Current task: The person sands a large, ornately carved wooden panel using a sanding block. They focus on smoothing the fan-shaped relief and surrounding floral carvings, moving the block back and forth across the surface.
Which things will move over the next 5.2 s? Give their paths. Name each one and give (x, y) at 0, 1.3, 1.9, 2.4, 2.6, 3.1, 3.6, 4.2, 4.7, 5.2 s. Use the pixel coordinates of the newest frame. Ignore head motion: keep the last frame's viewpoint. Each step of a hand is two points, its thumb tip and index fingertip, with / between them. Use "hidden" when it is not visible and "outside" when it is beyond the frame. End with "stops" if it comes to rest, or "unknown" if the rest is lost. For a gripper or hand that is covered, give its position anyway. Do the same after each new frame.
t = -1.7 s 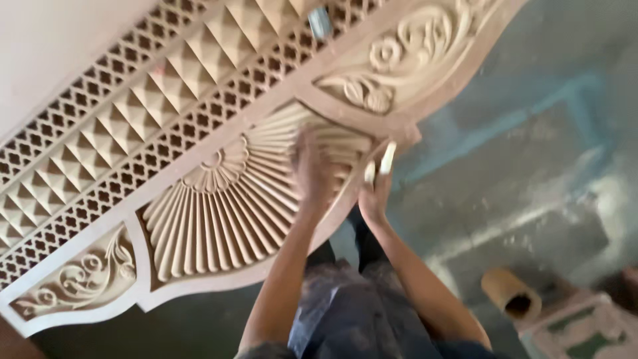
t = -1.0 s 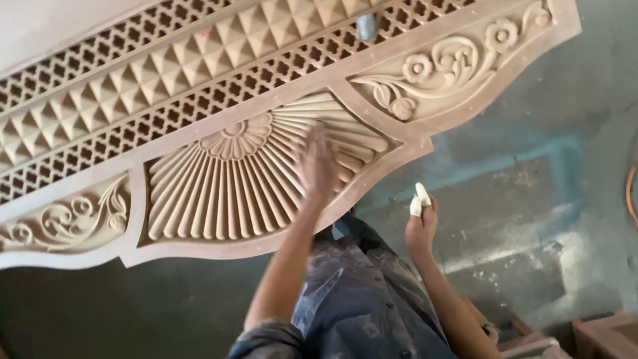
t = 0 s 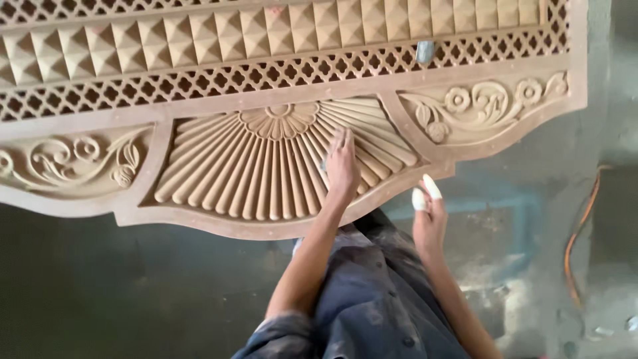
large folded gray sandpaper: (324, 165) (384, 134) (380, 140) (345, 126) hidden hidden hidden (327, 127) (322, 117) (326, 123)
left hand: (343, 150)/(342, 123) (387, 153)/(370, 140) (386, 155)/(368, 136) (333, 142)/(328, 138) (305, 128)/(287, 124) (308, 124)/(288, 121) (308, 126)/(288, 122) (306, 126)/(287, 122) (301, 132)/(285, 126) (301, 131)/(286, 126)
right hand: (417, 192)/(424, 177) (394, 148)/(384, 140) (374, 131)/(367, 124) (351, 126)/(342, 119) (341, 128)/(327, 116) (342, 126)/(325, 111) (341, 127)/(329, 117) (332, 128)/(322, 111) (330, 125)/(322, 108) (337, 130)/(325, 111)

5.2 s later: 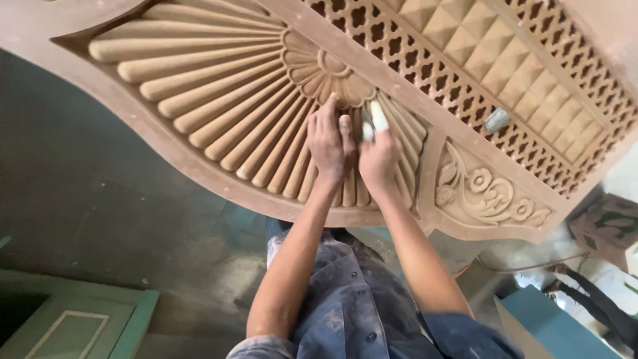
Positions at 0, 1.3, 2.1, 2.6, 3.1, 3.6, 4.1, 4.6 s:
large folded gray sandpaper: (367, 119) (383, 147) (378, 103) (373, 105) (418, 216) (445, 213) (397, 97) hidden
left hand: (343, 114)/(330, 93) (339, 116)/(329, 94) (342, 115)/(330, 94) (349, 112)/(338, 91) (377, 209)/(386, 179) (388, 191)/(397, 155) (384, 211)/(393, 183) (379, 209)/(390, 182)
right hand: (370, 134)/(377, 107) (376, 138)/(390, 115) (379, 120)/(388, 102) (376, 116)/(386, 83) (424, 199)/(430, 188) (444, 214)/(460, 200) (403, 104)/(400, 93) (395, 105)/(391, 96)

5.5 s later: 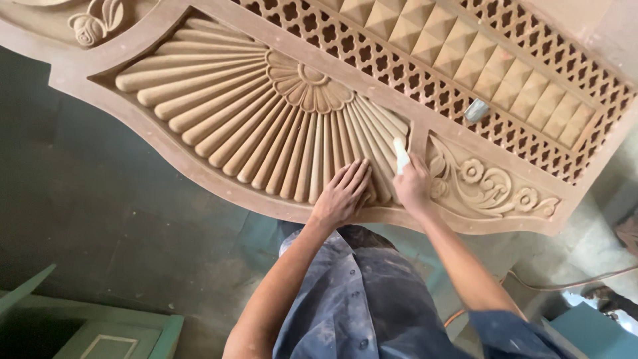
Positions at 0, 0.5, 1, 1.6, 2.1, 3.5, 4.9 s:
large folded gray sandpaper: hidden (378, 164) (360, 144) (366, 148) (397, 185) (372, 189) (353, 176)
left hand: (368, 195)/(367, 167) (339, 173)/(331, 150) (337, 172)/(328, 151) (336, 173)/(330, 153) (334, 167)/(328, 147) (341, 205)/(341, 195) (354, 179)/(346, 184)
right hand: (404, 174)/(402, 165) (364, 188)/(380, 164) (346, 182)/(361, 152) (354, 184)/(370, 156) (367, 210)/(387, 177) (379, 195)/(384, 177) (408, 173)/(408, 159)

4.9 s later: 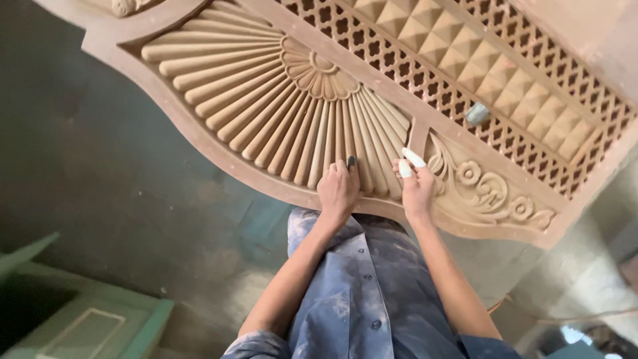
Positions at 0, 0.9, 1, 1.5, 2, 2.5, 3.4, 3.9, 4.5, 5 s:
large folded gray sandpaper: (351, 163) (355, 137) (354, 122) (359, 130) (357, 144) (354, 165) hidden hidden hidden hidden
left hand: (352, 166)/(344, 170) (354, 146)/(354, 144) (355, 143)/(353, 138) (360, 139)/(357, 134) (357, 144)/(354, 142) (357, 168)/(352, 170) (345, 132)/(345, 134) (361, 187)/(359, 191) (360, 188)/(363, 185) (359, 156)/(357, 152)
right hand: (404, 164)/(405, 151) (395, 142)/(394, 127) (394, 139)/(395, 126) (396, 141)/(397, 126) (392, 141)/(395, 124) (392, 139)/(396, 121) (389, 141)/(395, 123) (394, 144)/(397, 125) stops

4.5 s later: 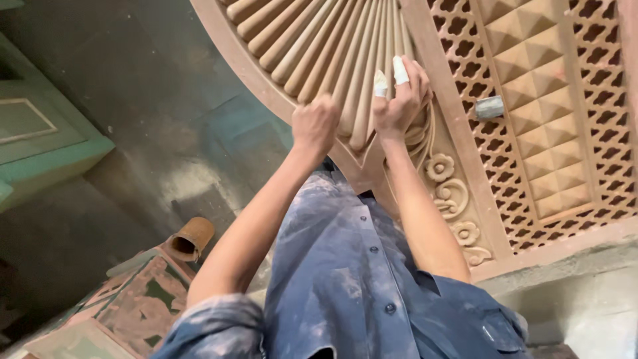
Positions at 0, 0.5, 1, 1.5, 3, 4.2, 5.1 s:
large folded gray sandpaper: hidden hidden hidden (331, 52) hidden (311, 91) (313, 140)
left hand: (323, 114)/(327, 111) (339, 73)/(339, 65) (350, 44)/(352, 37) (330, 50)/(331, 43) (326, 77)/(324, 64) (313, 91)/(312, 87) (317, 124)/(309, 123)
right hand: (381, 78)/(397, 62) (379, 78)/(396, 63) (379, 75)/(399, 60) (380, 75)/(397, 60) (380, 77)/(398, 59) (377, 75)/(395, 57) (415, 96)/(427, 82)

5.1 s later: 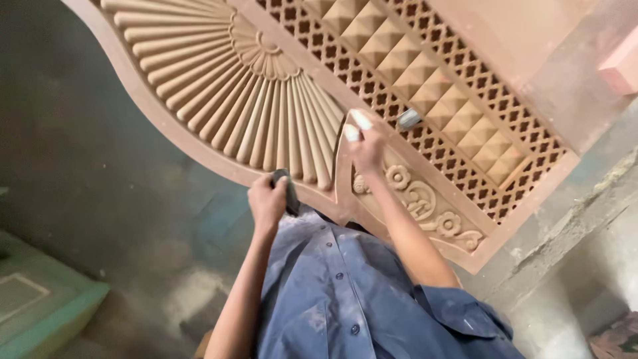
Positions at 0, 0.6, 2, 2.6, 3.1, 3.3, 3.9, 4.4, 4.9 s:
large folded gray sandpaper: (286, 190) (390, 112) (393, 119) stops
small folded gray sandpaper: (409, 120) (409, 120) (230, 159) (263, 154) (268, 147) (269, 151) (266, 160) (272, 125) (279, 91)
left hand: (285, 176)/(278, 179) (331, 153)/(328, 142) (217, 158)/(225, 159) (252, 147)/(260, 148) (235, 122)/(238, 116) (233, 124)/(236, 114) stops
right hand: (349, 127)/(354, 115) (388, 136)/(399, 119) (217, 156)/(220, 153) (255, 150)/(261, 150) (261, 154)/(265, 150) (263, 156)/(267, 150) (263, 147)/(266, 142) (263, 124)/(266, 117) (267, 112)/(269, 108)

